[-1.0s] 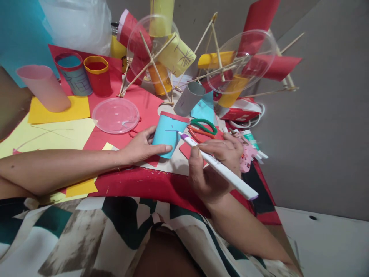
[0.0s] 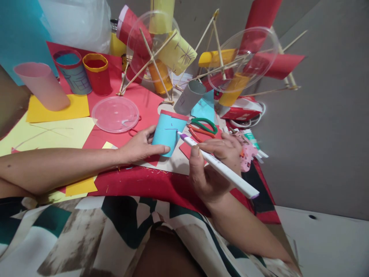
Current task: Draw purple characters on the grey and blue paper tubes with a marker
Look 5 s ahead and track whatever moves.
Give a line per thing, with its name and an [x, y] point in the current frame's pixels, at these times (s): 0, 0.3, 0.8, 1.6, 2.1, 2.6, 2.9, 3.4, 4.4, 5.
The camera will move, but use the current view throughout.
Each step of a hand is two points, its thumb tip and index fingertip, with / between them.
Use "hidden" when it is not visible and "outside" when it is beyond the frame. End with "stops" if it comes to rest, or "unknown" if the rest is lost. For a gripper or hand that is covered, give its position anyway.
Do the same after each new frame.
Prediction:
blue paper tube with red rim: [169, 133] [169, 133] [169, 133] [169, 132] [169, 132] [169, 131] [169, 131] [169, 131] [171, 131] [180, 145]
white marker with purple tip: [217, 165] [214, 167] [201, 167] [218, 171] [211, 166] [210, 163] [211, 166] [213, 172] [242, 165] [223, 136]
left hand: [175, 152]/[170, 131] [175, 152]/[170, 132] [173, 152]/[169, 133] [174, 153]/[167, 129] [173, 153]/[169, 130] [173, 156]/[170, 130] [174, 156]/[171, 130] [172, 155]/[170, 128] [173, 155]/[172, 129] [172, 164]/[176, 133]
right hand: [191, 148]/[194, 151] [187, 150]/[190, 154] [180, 153]/[180, 156] [188, 155]/[191, 158] [186, 150]/[188, 154] [187, 149]/[189, 151] [186, 151]/[188, 154] [186, 156]/[189, 161] [216, 155]/[217, 142] [207, 130]/[207, 117]

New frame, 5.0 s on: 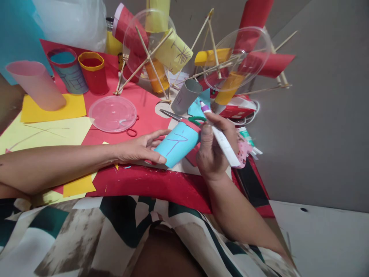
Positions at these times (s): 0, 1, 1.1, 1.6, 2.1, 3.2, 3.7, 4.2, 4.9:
blue paper tube with red rim: [178, 143] [172, 129] stops
white marker with purple tip: [219, 134] [229, 159] [230, 162] [222, 159] [222, 159] [232, 158] [234, 157] [225, 159] [213, 161]
left hand: [170, 163]/[174, 132] [169, 151]/[165, 122] [170, 150]/[165, 123] [170, 150]/[166, 124] [170, 151]/[167, 124] [168, 147]/[167, 124] [167, 145]/[170, 124] [166, 144]/[168, 126] [169, 146]/[167, 128]

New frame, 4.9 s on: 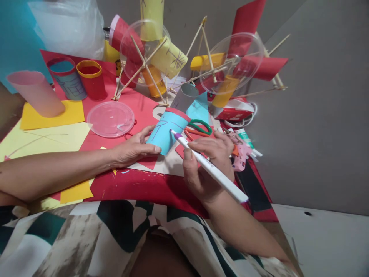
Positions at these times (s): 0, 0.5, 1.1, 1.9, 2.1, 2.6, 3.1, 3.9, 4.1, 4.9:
white marker with purple tip: [208, 165] [211, 165] [219, 163] [211, 175] [206, 169] [203, 167] [202, 170] [204, 166] [203, 165] [215, 164]
right hand: [185, 150]/[184, 150] [188, 149]/[187, 149] [193, 148]/[194, 148] [188, 157]/[187, 157] [185, 152]/[181, 153] [183, 150]/[180, 151] [181, 154]/[178, 155] [183, 151]/[180, 150] [182, 151]/[179, 150] [190, 149]/[189, 148]

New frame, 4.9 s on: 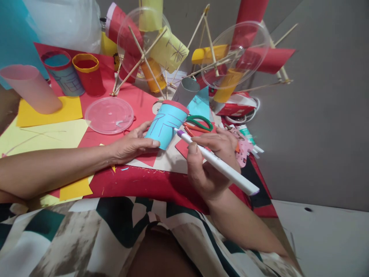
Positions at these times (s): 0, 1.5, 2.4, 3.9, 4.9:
white marker with purple tip: [215, 160] [223, 170] [212, 164] [211, 169] [206, 170]
right hand: [190, 145]/[188, 144] [190, 153]/[189, 155] [186, 149]/[183, 150] [185, 152]/[182, 154] [181, 154]/[179, 156]

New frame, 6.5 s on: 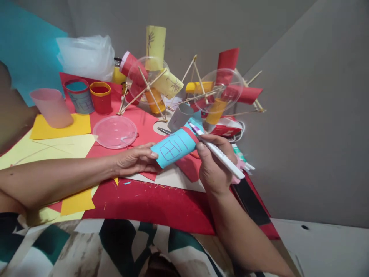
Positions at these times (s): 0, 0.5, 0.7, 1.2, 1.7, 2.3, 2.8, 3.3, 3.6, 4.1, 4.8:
blue paper tube with red rim: [175, 147] [179, 146] [179, 143] [192, 146] [183, 156] [179, 147] [179, 148] [179, 146] [178, 146] [175, 146] [168, 137]
white marker with purple tip: [216, 150] [225, 151] [224, 149] [235, 148] [226, 162] [254, 152] [234, 156] [233, 158] [229, 159] [224, 159] [242, 188]
left hand: [159, 157]/[161, 149] [163, 160]/[160, 145] [160, 154]/[160, 143] [163, 152]/[155, 135] [176, 178]/[165, 135] [164, 164]/[173, 151] [167, 164]/[169, 138] [166, 160]/[165, 133] [166, 166]/[164, 134] [168, 171]/[160, 129] [163, 158]/[163, 141]
right hand: [195, 144]/[199, 137] [203, 143]/[208, 134] [202, 141]/[208, 134] [212, 137]/[217, 130] [203, 151]/[210, 145] [234, 145]/[244, 131] [207, 145]/[217, 137] [205, 150]/[214, 142] [201, 152]/[210, 144] [198, 153]/[209, 142] [210, 171]/[225, 156]

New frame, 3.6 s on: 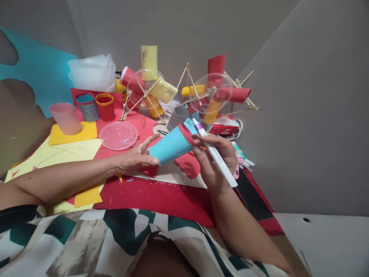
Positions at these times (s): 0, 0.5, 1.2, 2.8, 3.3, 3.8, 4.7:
blue paper tube with red rim: [172, 145] [170, 145] [165, 137] [166, 144] [167, 147] [161, 137] [164, 144]
white marker with purple tip: [214, 152] [210, 153] [219, 174] [219, 184] [222, 186] [225, 188] [207, 169]
left hand: [162, 162]/[162, 135] [164, 166]/[158, 131] [160, 155]/[161, 141] [163, 164]/[155, 139] [157, 162]/[155, 136] [163, 159]/[156, 144] [166, 163]/[162, 151]
right hand: [191, 148]/[198, 141] [189, 149]/[197, 139] [197, 163]/[203, 148] [189, 171]/[195, 168] unknown

